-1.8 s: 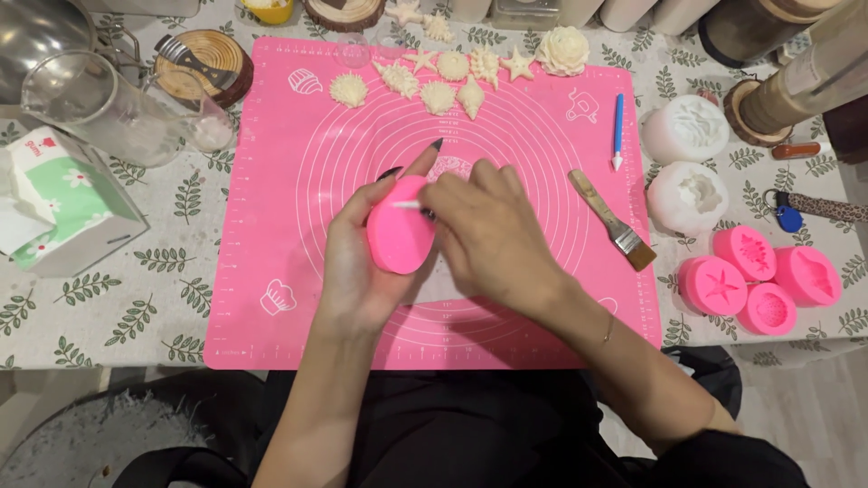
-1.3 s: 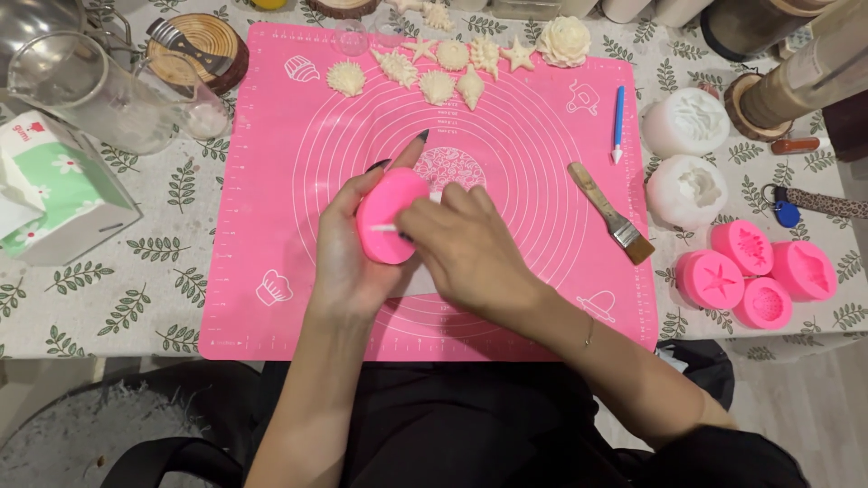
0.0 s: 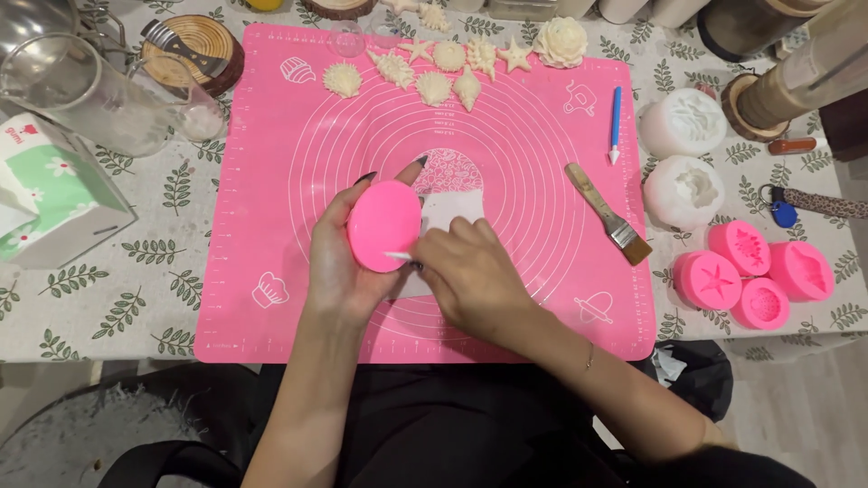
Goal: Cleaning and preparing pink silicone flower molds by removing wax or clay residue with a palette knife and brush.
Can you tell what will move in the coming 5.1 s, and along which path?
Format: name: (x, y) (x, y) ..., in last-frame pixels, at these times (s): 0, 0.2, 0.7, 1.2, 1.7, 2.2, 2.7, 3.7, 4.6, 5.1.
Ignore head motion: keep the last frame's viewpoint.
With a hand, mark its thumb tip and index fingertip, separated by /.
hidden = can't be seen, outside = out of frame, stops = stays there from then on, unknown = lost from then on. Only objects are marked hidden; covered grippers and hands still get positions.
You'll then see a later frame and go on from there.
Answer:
pink oval silicone mold: (384, 226) (377, 209) (391, 231) (387, 223) (385, 233) (387, 229) (305, 215) (284, 251) stops
small white palette knife: (400, 255) (408, 240) (412, 209) (399, 260) (413, 197) (407, 228) (465, 222) (405, 229) (420, 231) (429, 235)
left hand: (363, 183)/(414, 166) (344, 169)/(387, 162) (386, 186)/(408, 177) (378, 183)/(386, 173) (359, 183)/(404, 183) (351, 175)/(396, 185) (342, 211)/(314, 181) (354, 227)/(327, 193) (390, 242)/(370, 218) (393, 233)/(369, 224)
right hand: (424, 271)/(414, 259) (432, 252)/(419, 237) (438, 220)/(430, 211) (427, 268)/(418, 257) (435, 202)/(430, 202) (427, 235)/(424, 231) (482, 228)/(479, 224) (417, 234)/(420, 242) (421, 237)/(422, 247) (418, 244)/(414, 248)

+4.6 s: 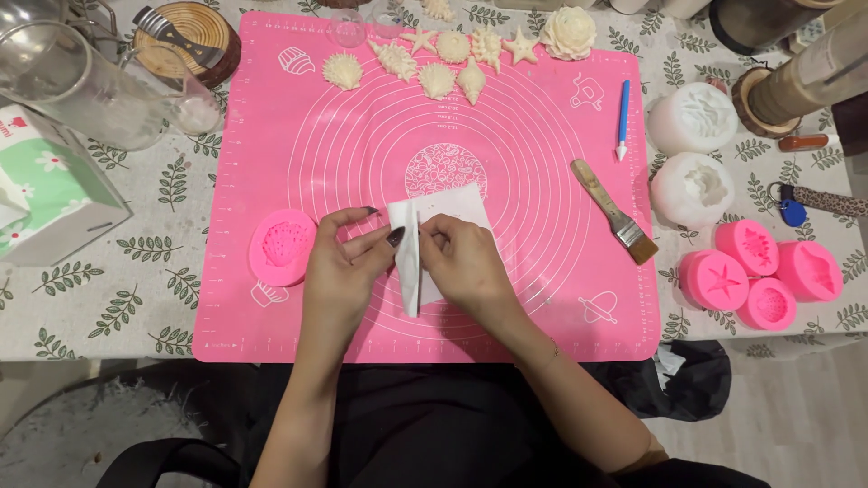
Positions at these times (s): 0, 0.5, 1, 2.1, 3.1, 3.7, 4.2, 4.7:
pink oval silicone mold: (282, 247) (282, 247) (282, 247) (333, 227) (387, 227) (397, 229) (385, 222) (373, 221)
small white palette knife: (418, 228) (427, 231) (435, 234) (462, 201) (396, 254) (402, 181) (413, 207) (423, 198)
white paper tissue: (434, 244) (435, 242) (424, 247) (432, 275) stops
left hand: (386, 239)/(366, 214) (389, 229)/(365, 219) (360, 231)/(346, 201) (323, 224)/(318, 169) (345, 193)/(400, 173) (365, 189)/(416, 169) (347, 186)/(399, 162) (313, 184)/(395, 182)
right hand: (418, 234)/(419, 244) (415, 241)/(411, 245) (451, 251)/(457, 270) (477, 214)/(463, 204) (432, 270)/(420, 259) (426, 207)/(413, 182) (440, 229)/(442, 222) (448, 214)/(441, 203)

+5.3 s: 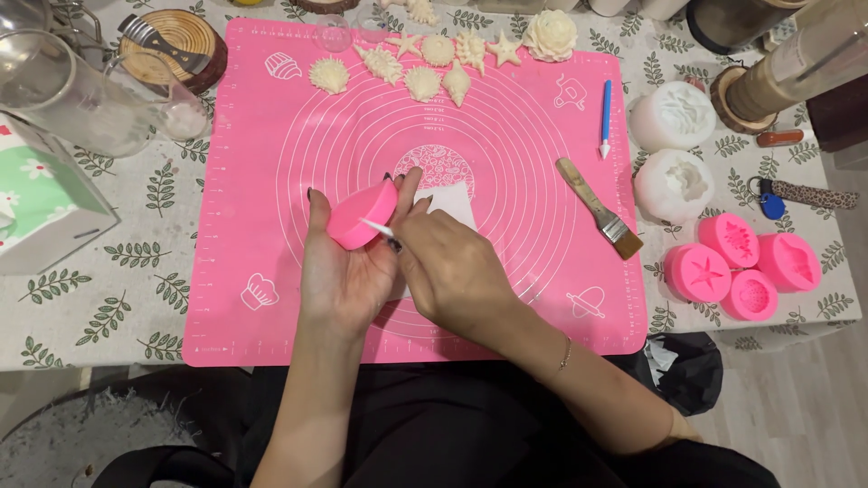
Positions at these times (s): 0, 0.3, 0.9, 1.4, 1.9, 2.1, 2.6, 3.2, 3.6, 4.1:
pink oval silicone mold: (362, 214) (358, 210) (360, 199) (332, 218) (334, 226) (369, 228) (399, 233) (428, 240) (437, 234) (440, 227)
small white palette knife: (378, 228) (399, 212) (385, 234) (422, 219) (465, 206) (473, 219) (480, 207) hidden hidden hidden
left hand: (303, 191)/(396, 184) (308, 191)/(390, 179) (287, 175)/(378, 176) (314, 191)/(384, 183) (285, 191)/(323, 176) (417, 244)/(345, 161) (450, 261)/(359, 166) (475, 269)/(394, 162) (381, 238)/(379, 210) (370, 244)/(382, 231)
right hand: (406, 249)/(402, 234) (422, 230)/(414, 212) (409, 254)/(412, 245) (441, 241)/(433, 241) (478, 224)/(481, 220) (486, 234)/(490, 222) (498, 223)/(497, 205) (469, 221)/(450, 224) (486, 211)/(463, 211) (492, 206)/(467, 198)

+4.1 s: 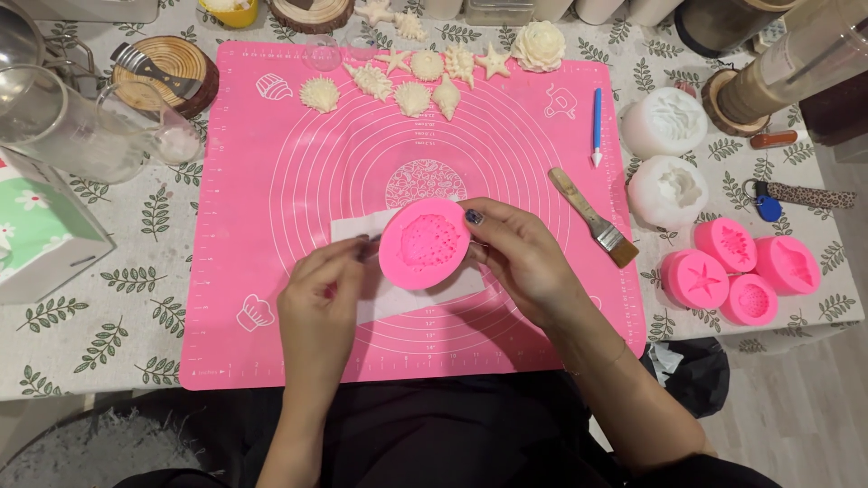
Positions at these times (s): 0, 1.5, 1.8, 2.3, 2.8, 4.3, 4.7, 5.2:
pink oval silicone mold: (425, 244) (375, 255) (366, 247) (341, 246) (350, 253) (365, 254) (362, 255) (363, 263)
flat brush with wooden handle: (594, 218) (558, 228) (526, 211) (433, 259) (441, 243) (416, 224) (461, 191) (557, 208)
left hand: (355, 263)/(367, 250) (329, 243)/(378, 220) (329, 245)/(364, 220) (312, 248)/(353, 250) (321, 258)/(358, 257) (323, 248)/(366, 223) (315, 248)/(356, 223) (314, 244)/(366, 233)
right hand: (474, 221)/(450, 214) (553, 234)/(571, 222) (507, 216)/(514, 212) (422, 268)/(428, 263) (426, 252)/(425, 256) (416, 217)/(406, 233) (465, 193)/(459, 194) (503, 215)/(500, 190)

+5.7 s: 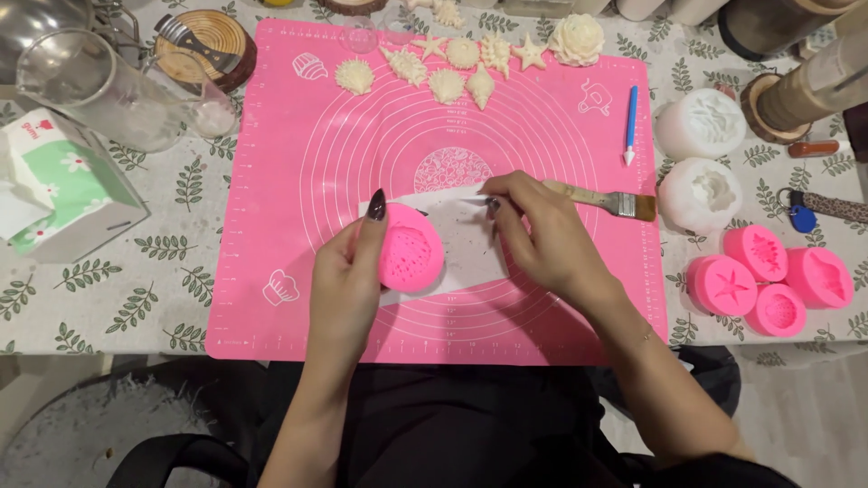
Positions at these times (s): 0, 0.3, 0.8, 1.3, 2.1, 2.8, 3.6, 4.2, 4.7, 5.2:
pink oval silicone mold: (406, 249) (415, 256) (414, 250) (406, 237) (401, 209) (429, 265) (416, 274) (418, 276) (434, 274) (440, 270)
small white palette knife: (476, 201) (445, 221) (454, 241) (443, 250) (522, 205) stops
left hand: (374, 211)/(406, 243) (392, 212)/(412, 257) (384, 208)/(416, 236) (364, 207)/(395, 222) (351, 208)/(391, 199) (403, 239)/(381, 216) (404, 226)/(396, 203) (409, 232)/(387, 211) (430, 230)/(407, 212) (438, 226)/(419, 206)
right hand: (499, 207)/(488, 193) (471, 223)/(461, 210) (479, 241)/(462, 222) (464, 249)/(453, 236) (540, 214)/(540, 197) (451, 230)/(430, 220) (443, 259)/(425, 237) (438, 266)/(426, 254) (454, 255)/(431, 238) (461, 247)/(441, 234)

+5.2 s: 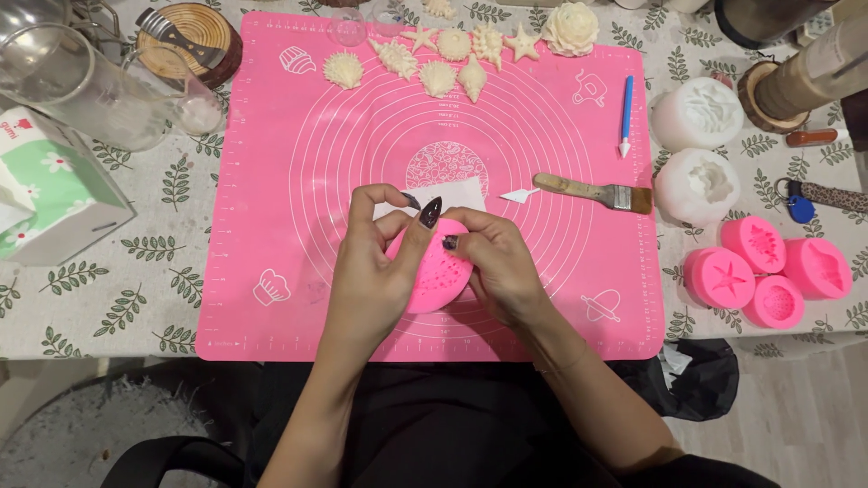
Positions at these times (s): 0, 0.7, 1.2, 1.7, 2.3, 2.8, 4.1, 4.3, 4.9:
pink oval silicone mold: (431, 266) (428, 259) (430, 257) (417, 264) (365, 255) (395, 240) (414, 247) (411, 246) (406, 248)
left hand: (428, 221)/(409, 201) (423, 213)/(421, 207) (424, 214)/(418, 209) (409, 216)/(398, 198) (342, 209)/(325, 198) (358, 210)/(350, 199) (392, 211)/(379, 186) (393, 208)/(375, 182) (385, 209)/(361, 184)
right hand: (453, 242)/(432, 229) (457, 242)/(440, 240) (450, 236)/(437, 237) (433, 241)/(418, 246) (452, 232)/(436, 221) (441, 226)/(425, 215) (431, 253)/(446, 215) (432, 256)/(422, 226) (420, 255)/(419, 234)

